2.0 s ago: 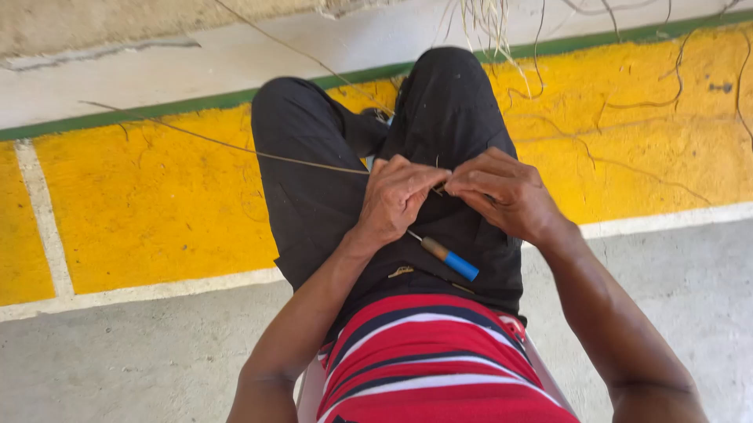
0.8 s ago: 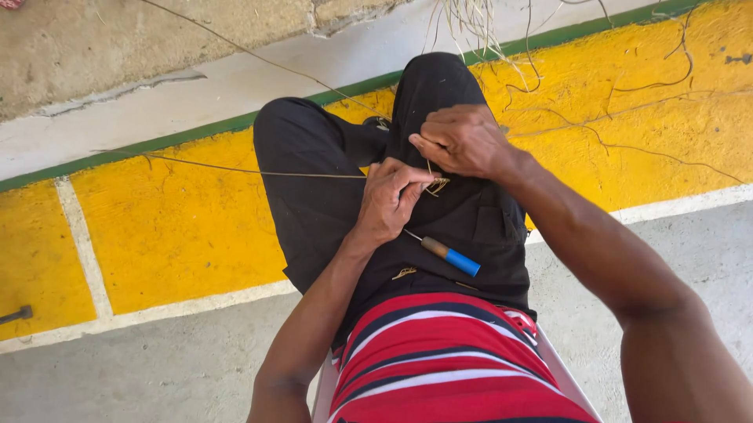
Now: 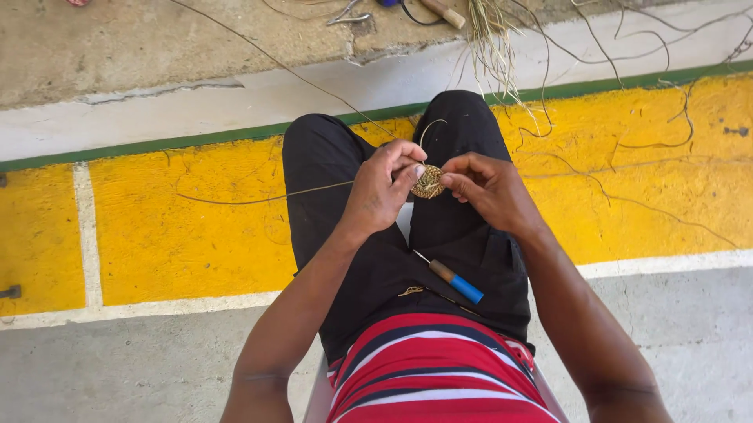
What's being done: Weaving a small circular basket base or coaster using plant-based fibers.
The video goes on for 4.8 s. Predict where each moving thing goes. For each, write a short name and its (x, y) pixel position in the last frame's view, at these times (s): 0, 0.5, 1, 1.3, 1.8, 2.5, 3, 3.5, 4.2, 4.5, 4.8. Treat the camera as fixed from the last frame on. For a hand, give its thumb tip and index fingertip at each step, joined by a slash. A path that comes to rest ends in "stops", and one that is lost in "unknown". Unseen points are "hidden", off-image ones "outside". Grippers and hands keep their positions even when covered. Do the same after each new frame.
round woven fiber coaster: (427, 181) (439, 169) (438, 183) (437, 205) (433, 200) (428, 202) (433, 209) (428, 216) (434, 231) (421, 215) (418, 197)
left hand: (420, 167)/(420, 156) (412, 147)/(402, 125) (430, 190)/(427, 174) (421, 210)/(424, 193) (414, 211)/(418, 194) (410, 197)/(425, 208) (413, 205)/(416, 215) (419, 212)/(411, 227) (424, 219)/(415, 238) (408, 201)/(407, 221) (401, 182)/(406, 204)
right hand: (446, 178)/(443, 176) (459, 168)/(456, 169) (445, 186)/(439, 166) (449, 200)/(436, 187) (446, 209)/(451, 173) (442, 211)/(442, 205) (448, 204)/(447, 219) (447, 208)/(444, 229) (440, 206)/(435, 224) (459, 187)/(435, 204) (437, 204)/(435, 192)

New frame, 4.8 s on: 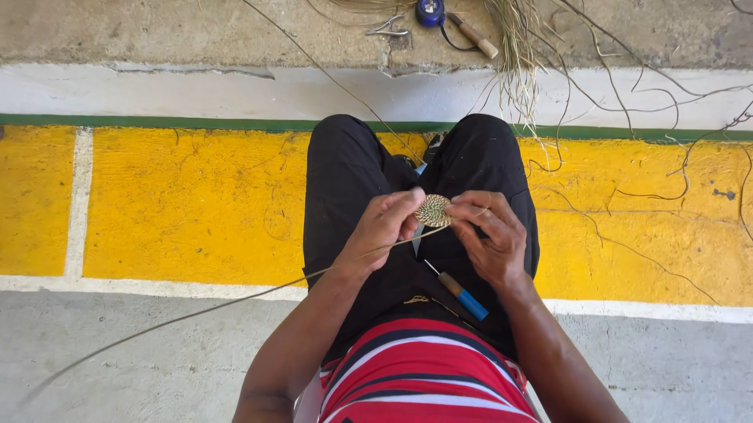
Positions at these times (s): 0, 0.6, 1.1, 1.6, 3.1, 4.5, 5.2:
round woven fiber coaster: (433, 211) (445, 208) (451, 219) (454, 218) (448, 216) (448, 221) (452, 221)
left hand: (418, 195)/(419, 217) (431, 209)/(427, 202) (439, 216)/(441, 211) (446, 212)/(453, 208) (446, 213)/(455, 200) (441, 219)/(456, 207) (445, 215)/(447, 208)
right hand: (451, 220)/(453, 208) (463, 218)/(465, 209) (462, 229)/(464, 220) (469, 213)/(469, 207) (466, 222)/(473, 215) (463, 229)/(464, 217) (494, 162)/(490, 166)

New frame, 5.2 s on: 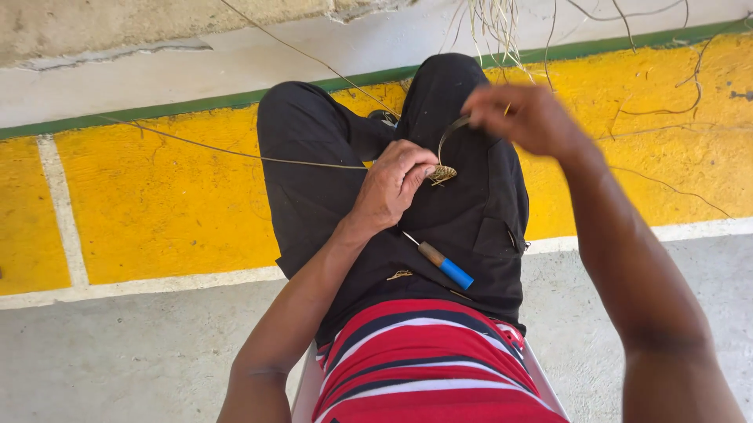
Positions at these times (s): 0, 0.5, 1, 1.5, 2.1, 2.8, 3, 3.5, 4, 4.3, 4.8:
left hand: (432, 168)/(432, 160) (432, 169)/(437, 166) (427, 175)/(443, 163) (430, 173)/(449, 160) (432, 171)/(448, 159) (435, 172)/(449, 159) (433, 172)/(449, 159) (435, 175)/(448, 166) (434, 179)/(448, 168) (436, 175)/(441, 152) (420, 193)/(411, 184)
right hand: (483, 95)/(479, 101) (437, 135)/(460, 145) (469, 198)/(469, 181) (458, 179)/(465, 171) (452, 179)/(458, 173) (453, 175)/(456, 166) (448, 176)/(453, 167) (462, 179)/(459, 166) (462, 124)/(458, 121) (459, 182)/(458, 169) (443, 195)/(445, 182)

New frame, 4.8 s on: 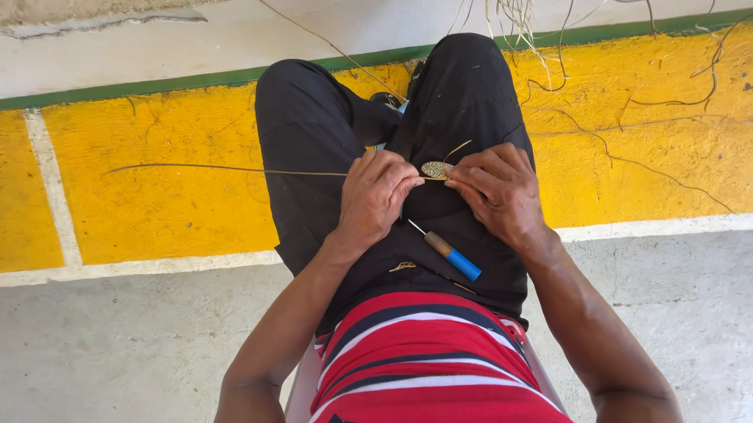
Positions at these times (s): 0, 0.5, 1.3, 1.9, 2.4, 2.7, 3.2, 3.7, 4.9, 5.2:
round woven fiber coaster: (438, 170) (437, 174) (442, 171) (460, 151) (451, 126) (378, 114) (354, 87) (394, 91) (414, 103) (413, 100)
knife with wooden handle: hidden hidden hidden hidden outside outside outside (419, 135) (378, 100) (379, 99)
left hand: (424, 182)/(415, 173) (427, 181)/(421, 174) (430, 171)/(439, 164) (430, 135)/(429, 129) (413, 122)/(408, 120) (346, 123)/(351, 122) (330, 103)/(341, 106) (369, 109)/(376, 113) (374, 111)/(370, 111) (372, 111)/(366, 110)
right hand: (447, 185)/(451, 172) (452, 187)/(453, 176) (454, 180)/(457, 170) (477, 136)/(474, 132) (487, 100)/(472, 104) outside outside (430, 152)/(436, 127) (414, 124)/(422, 66) (416, 125)/(422, 66)

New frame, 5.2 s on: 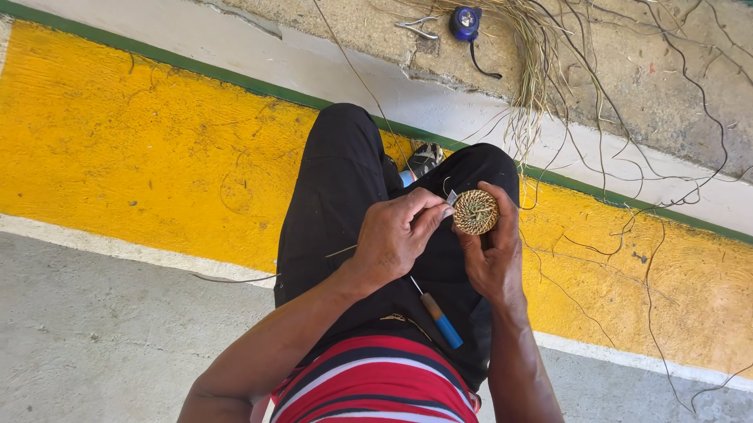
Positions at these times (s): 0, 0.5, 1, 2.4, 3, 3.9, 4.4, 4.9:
round woven fiber coaster: (474, 211) (473, 207) (474, 204) (482, 211) (475, 189) (482, 204) (428, 216) (429, 231)
knife with wooden handle: (460, 204) (457, 201) (456, 197) (465, 201) (463, 241) (581, 184) (478, 62) (506, 96)
left hand: (446, 209)/(438, 205) (445, 209)/(443, 204) (445, 206)/(442, 200) (450, 209)/(453, 193) (438, 194)/(442, 175) (449, 203)/(457, 186) (404, 210)/(414, 197) (414, 230)/(422, 220)
right hand: (458, 226)/(483, 187) (456, 222)/(484, 178) (456, 220)/(487, 173) (457, 220)/(495, 184) (445, 244)/(462, 219) (540, 164)/(538, 175) (484, 74)/(482, 63) (442, 231)/(442, 216)

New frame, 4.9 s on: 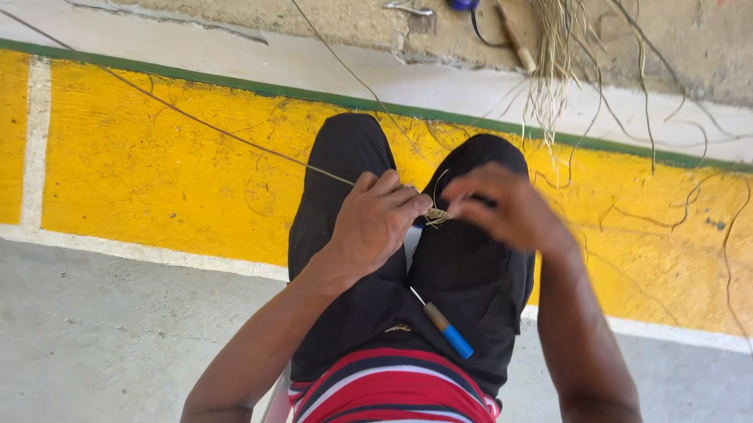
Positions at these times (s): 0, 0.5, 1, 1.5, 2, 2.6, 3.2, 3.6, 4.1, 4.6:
round woven fiber coaster: (435, 215) (451, 234) (453, 235) (452, 234) (454, 232) (451, 232) (450, 231) (451, 232) (458, 236) (456, 238)
awl with blue handle: (447, 329) (447, 329) (447, 329) (433, 322) (477, 288) (472, 286) (478, 287) (481, 287) (473, 274) (482, 292)
left hand: (419, 215)/(427, 204) (442, 232)/(448, 225) (443, 235)/(451, 230) (445, 230)/(452, 224) (454, 236)/(449, 229) (451, 235)/(444, 230) (450, 234)/(447, 225) (447, 238)/(449, 225) (451, 243)/(460, 228) (450, 245)/(459, 228)
right hand: (452, 212)/(451, 196) (461, 240)/(464, 227) (469, 219)/(468, 217) (431, 328)/(449, 312) (462, 280)/(471, 247) (454, 277)/(461, 246) (463, 279)/(465, 237) (460, 281)/(463, 248) (462, 276)/(456, 243) (464, 284)/(464, 251)

